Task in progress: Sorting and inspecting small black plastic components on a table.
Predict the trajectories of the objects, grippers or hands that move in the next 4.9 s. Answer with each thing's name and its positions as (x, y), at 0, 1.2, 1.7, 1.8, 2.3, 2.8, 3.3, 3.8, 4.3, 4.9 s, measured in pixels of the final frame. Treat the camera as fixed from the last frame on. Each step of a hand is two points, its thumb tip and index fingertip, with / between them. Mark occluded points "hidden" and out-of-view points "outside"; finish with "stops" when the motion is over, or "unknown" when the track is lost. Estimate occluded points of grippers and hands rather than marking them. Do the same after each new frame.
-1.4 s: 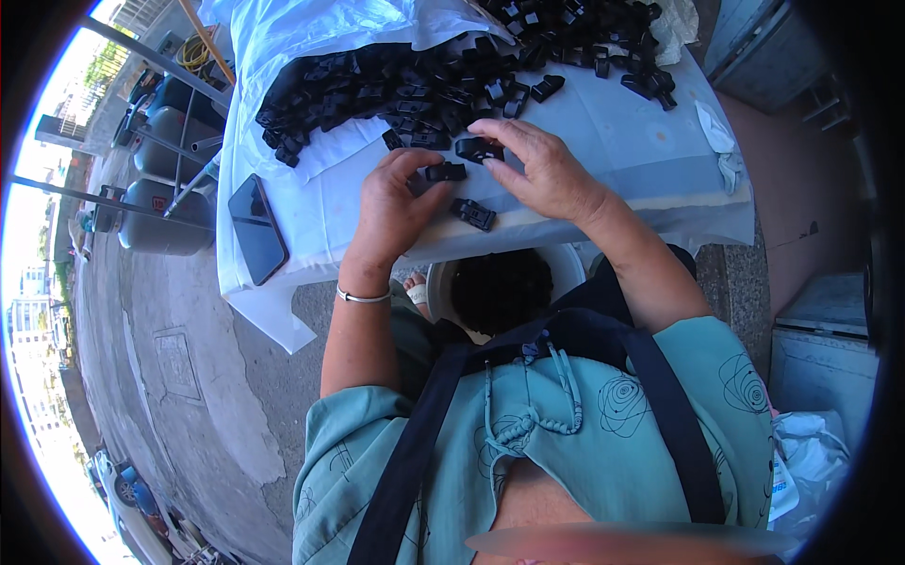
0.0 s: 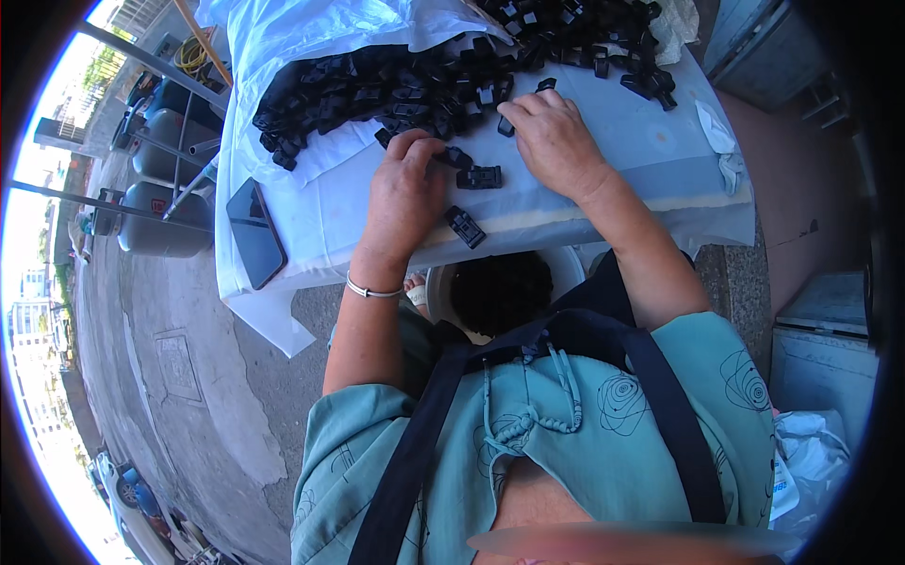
black plastic buckle: (452, 158) (449, 174) (463, 178) (479, 214) stops
black plastic buckle piece: hidden hidden (395, 149) (403, 157) (453, 155) (452, 163) (443, 168) hidden hidden hidden
black plastic buckle: (546, 86) (546, 86) (546, 86) (546, 86) (500, 146) (520, 144) (458, 165) (484, 225) stops
black plastic buckle: hidden hidden hidden hidden hidden hidden hidden hidden (507, 133) (489, 143)
black plastic buckle piece: hidden hidden hidden hidden hidden hidden hidden hidden (408, 150) (436, 169)
left hand: (444, 166)/(441, 141) (451, 191)/(444, 136) (389, 164)/(392, 132) (405, 167)/(400, 138) (450, 141)/(439, 128) (444, 151)/(435, 132) (460, 179)/(450, 130) (452, 134)/(445, 98) (409, 162)/(402, 139) (445, 180)/(441, 156)
right hand: (527, 130)/(503, 104) (475, 177)/(451, 155) (477, 186)/(462, 155) (524, 121)/(525, 85) (510, 157)/(501, 124) (526, 131)/(524, 110) (476, 177)/(454, 160) (515, 118)/(498, 90) (516, 145)/(517, 120) (497, 157)/(490, 128)

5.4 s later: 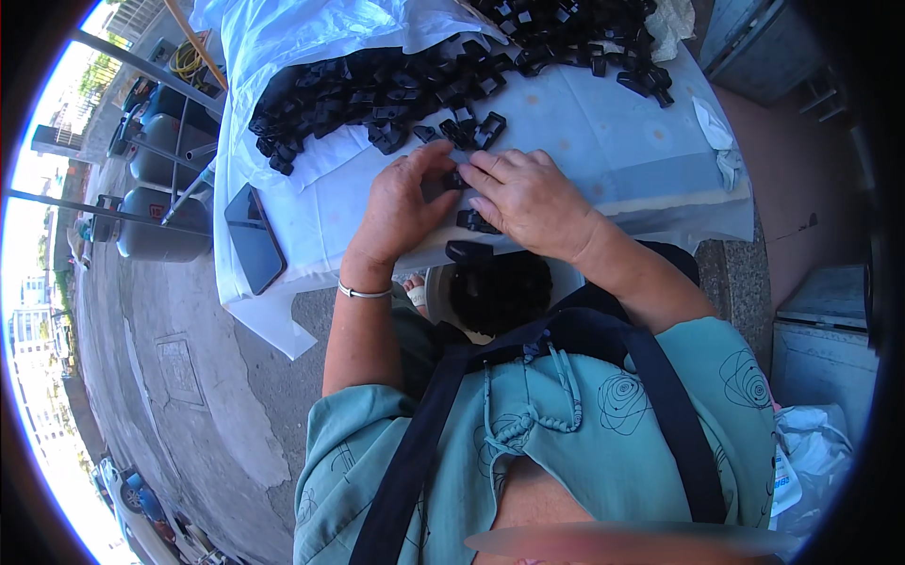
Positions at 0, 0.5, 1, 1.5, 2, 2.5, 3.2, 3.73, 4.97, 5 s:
black plastic buckle: (455, 178) (480, 215) stops
black plastic buckle: hidden (450, 151) (464, 171) (456, 171) (475, 188) stops
black plastic buckle: hidden hidden hidden hidden (463, 133) (434, 155) (464, 150) (464, 159) (493, 165) (493, 165)
black plastic buckle: hidden hidden hidden hidden hidden hidden hidden (395, 138) (454, 149) (455, 149)
left hand: (450, 194)/(446, 143) (430, 154)/(430, 141) (456, 189)/(450, 145) (459, 185)/(452, 137) (456, 147)/(464, 118) (439, 164)/(423, 139) (454, 173)/(446, 128) (415, 152)/(413, 115) (446, 163)/(447, 139) (448, 164)/(446, 140)
right hand: (480, 202)/(465, 171) (507, 147)/(492, 122) (487, 169)/(473, 146) (480, 175)/(461, 160) (511, 133)/(486, 109) (528, 126)/(514, 110) (480, 154)/(454, 126) (484, 170)/(462, 152) (506, 127)/(515, 123) (509, 125)/(520, 125)

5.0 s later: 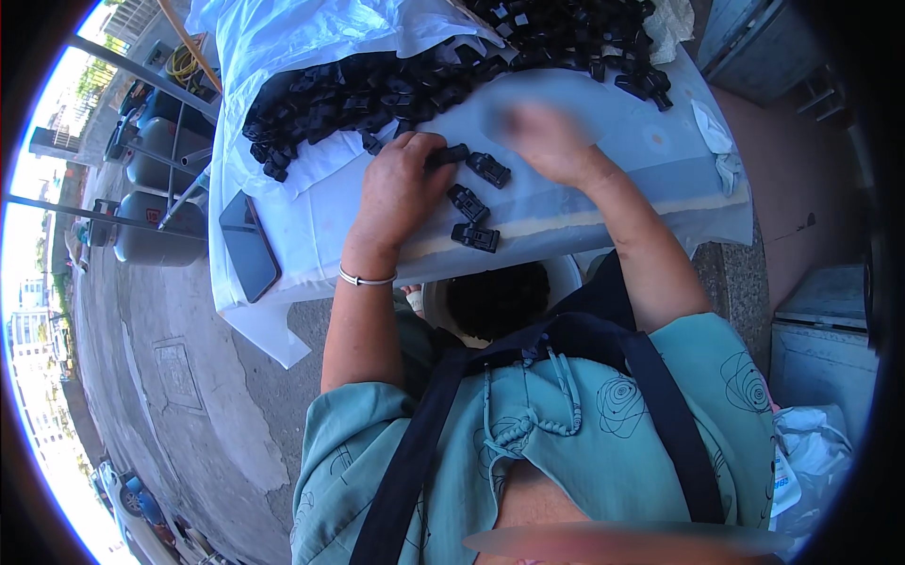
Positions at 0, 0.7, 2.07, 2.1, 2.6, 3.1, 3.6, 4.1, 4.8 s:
black plastic buckle: (448, 154) (496, 232) (489, 210) stops
black plastic buckle piece: (508, 121) (530, 133) hidden hidden hidden hidden hidden hidden hidden
black plastic buckle: hidden hidden hidden hidden hidden hidden (419, 166) (450, 172) (481, 180)
black plastic buckle piece: hidden hidden hidden hidden hidden (529, 129) (476, 175) (505, 178) (491, 169)
left hand: (442, 169)/(440, 145) (491, 247)/(507, 220) (435, 90)/(412, 52) (440, 87)/(420, 50) (448, 139)/(435, 101) (469, 163)/(476, 135) (420, 172)/(414, 143) (467, 186)/(453, 150) (484, 194)/(479, 127)
right hand: (504, 129)/(515, 128) (547, 131)/(533, 109) (625, 58)/(638, 41) (635, 52)/(652, 38) (526, 70)/(532, 45) (535, 142)/(531, 116) (484, 184)/(475, 160) (520, 180)/(499, 164) (503, 175)/(483, 148)

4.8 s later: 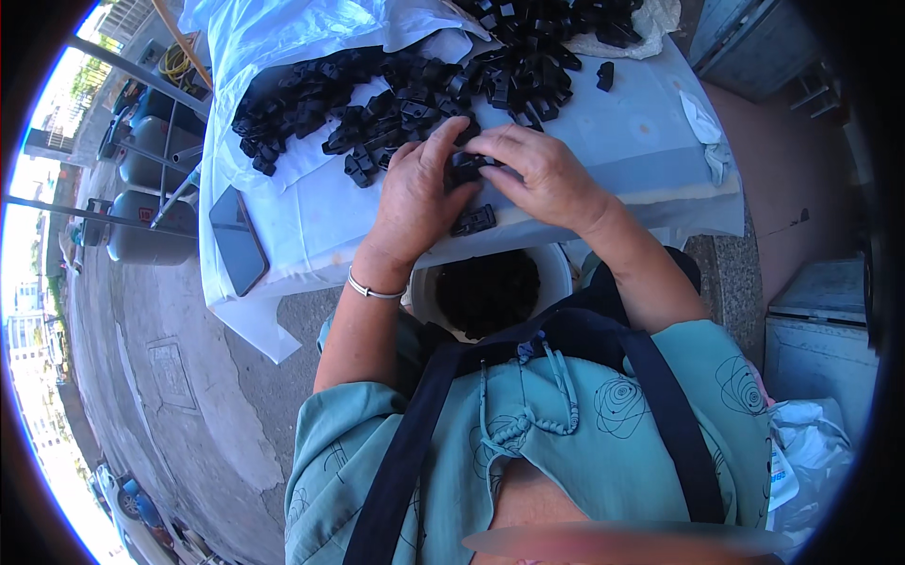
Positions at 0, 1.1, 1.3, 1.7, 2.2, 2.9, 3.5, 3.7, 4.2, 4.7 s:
black plastic buckle: (464, 167) (454, 171) (455, 169) (481, 191) (481, 191) (481, 191) (481, 191) (481, 191) (481, 191) hidden
black plastic buckle: hidden hidden hidden (464, 131) (457, 149) (454, 161) (466, 170) (489, 178) stops
black plastic buckle: hidden hidden hidden hidden hidden hidden hidden hidden (525, 139) (485, 140)
left hand: (471, 186)/(465, 119) (443, 191)/(450, 137) (450, 186)/(452, 143) (455, 150)/(459, 126) (452, 153)/(445, 139) (466, 177)/(460, 130) (438, 158)/(450, 127) (453, 132)/(463, 104) (468, 162)/(478, 152) (465, 173)/(457, 108)
right hand: (490, 166)/(470, 140) (479, 183)/(454, 169) (485, 183)/(460, 167) (495, 181)/(482, 153) (545, 163)/(531, 147) (475, 168)/(457, 149) (474, 189)/(459, 159) (493, 137)/(484, 107) (520, 160)/(525, 147) (494, 148)/(486, 123)

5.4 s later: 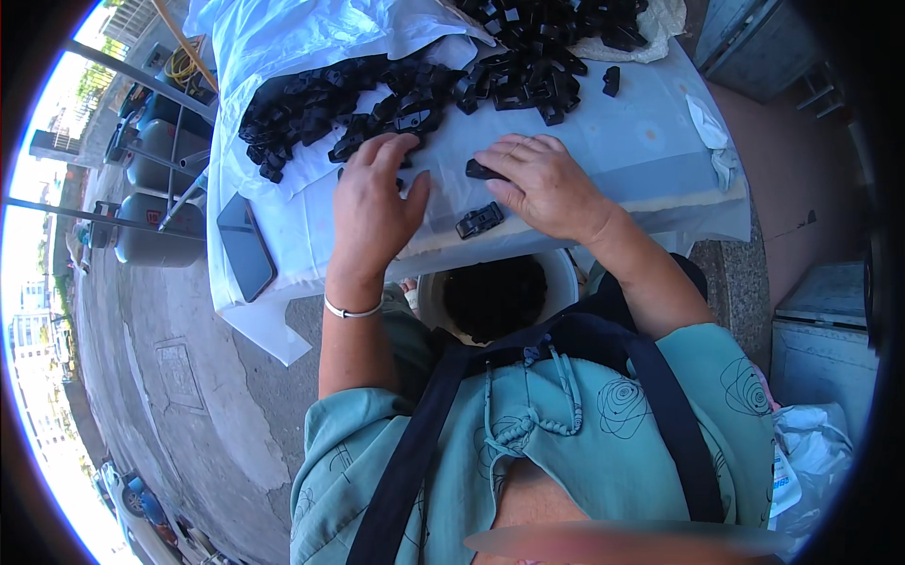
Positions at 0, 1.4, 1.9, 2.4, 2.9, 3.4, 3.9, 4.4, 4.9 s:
black plastic buckle: (484, 169) (468, 247) (468, 247) (468, 247) hidden hidden hidden hidden hidden
black plastic buckle: hidden (472, 196) (476, 226) (426, 251) (430, 255) (445, 257) (445, 257) (445, 257) hidden
black plastic buckle piece: hidden (426, 184) (417, 196) (405, 194) hidden hidden hidden hidden hidden
black plastic buckle: hidden hidden hidden hidden hidden (410, 206) (427, 208) (412, 229) (419, 244)
left hand: (426, 180)/(418, 141) (432, 190)/(426, 168) (400, 198)/(422, 177) (424, 205)/(416, 170) (423, 199)/(415, 165) (434, 173)/(422, 157) (429, 192)/(419, 153) (417, 200)/(396, 167) (404, 191)/(402, 167)
right hand: (491, 180)/(482, 149) (497, 191)/(483, 161) (481, 196)/(468, 170) (432, 197)/(414, 188) (454, 207)/(434, 196) (476, 166)/(474, 148) (461, 170)/(446, 148) (454, 203)/(441, 177) (476, 127)/(449, 115)

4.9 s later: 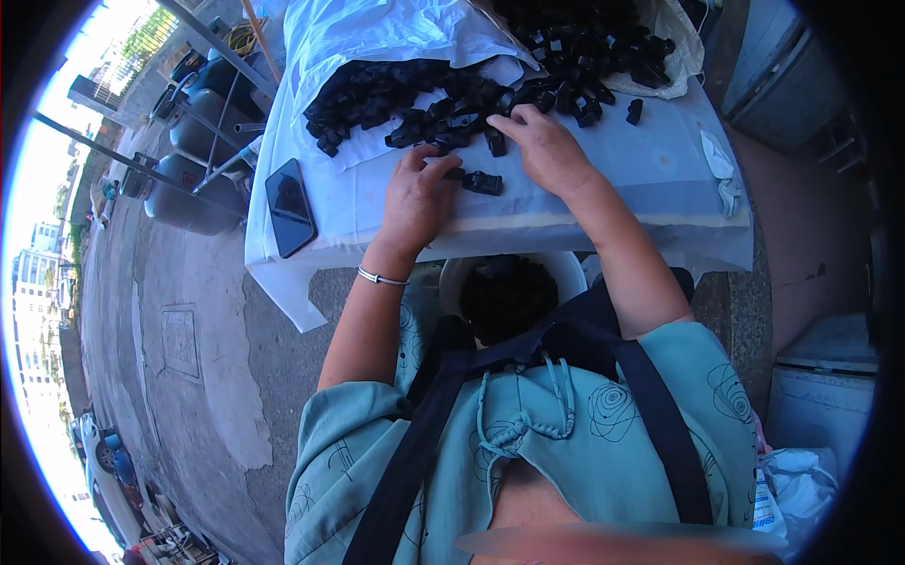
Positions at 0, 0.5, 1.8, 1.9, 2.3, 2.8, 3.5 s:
black plastic buckle: (496, 141) (489, 187) (498, 173) stops
black plastic buckle piece: hidden hidden (451, 160) (458, 167) (463, 168) (455, 163) (464, 179)
black plastic buckle piece: hidden hidden (505, 115) (506, 126) (521, 144) (538, 167) (479, 178)
left hand: (451, 183)/(454, 161) (460, 189)/(451, 172) (456, 170)/(449, 149) (463, 178)/(457, 156) (462, 179)/(458, 154) (454, 172)/(448, 151) (479, 193)/(474, 147)
right hand: (521, 138)/(500, 124) (508, 192)/(495, 172) (503, 119)/(503, 87) (501, 131)/(494, 104) (524, 152)/(523, 135) (544, 164)/(543, 143) (490, 187)/(472, 168)

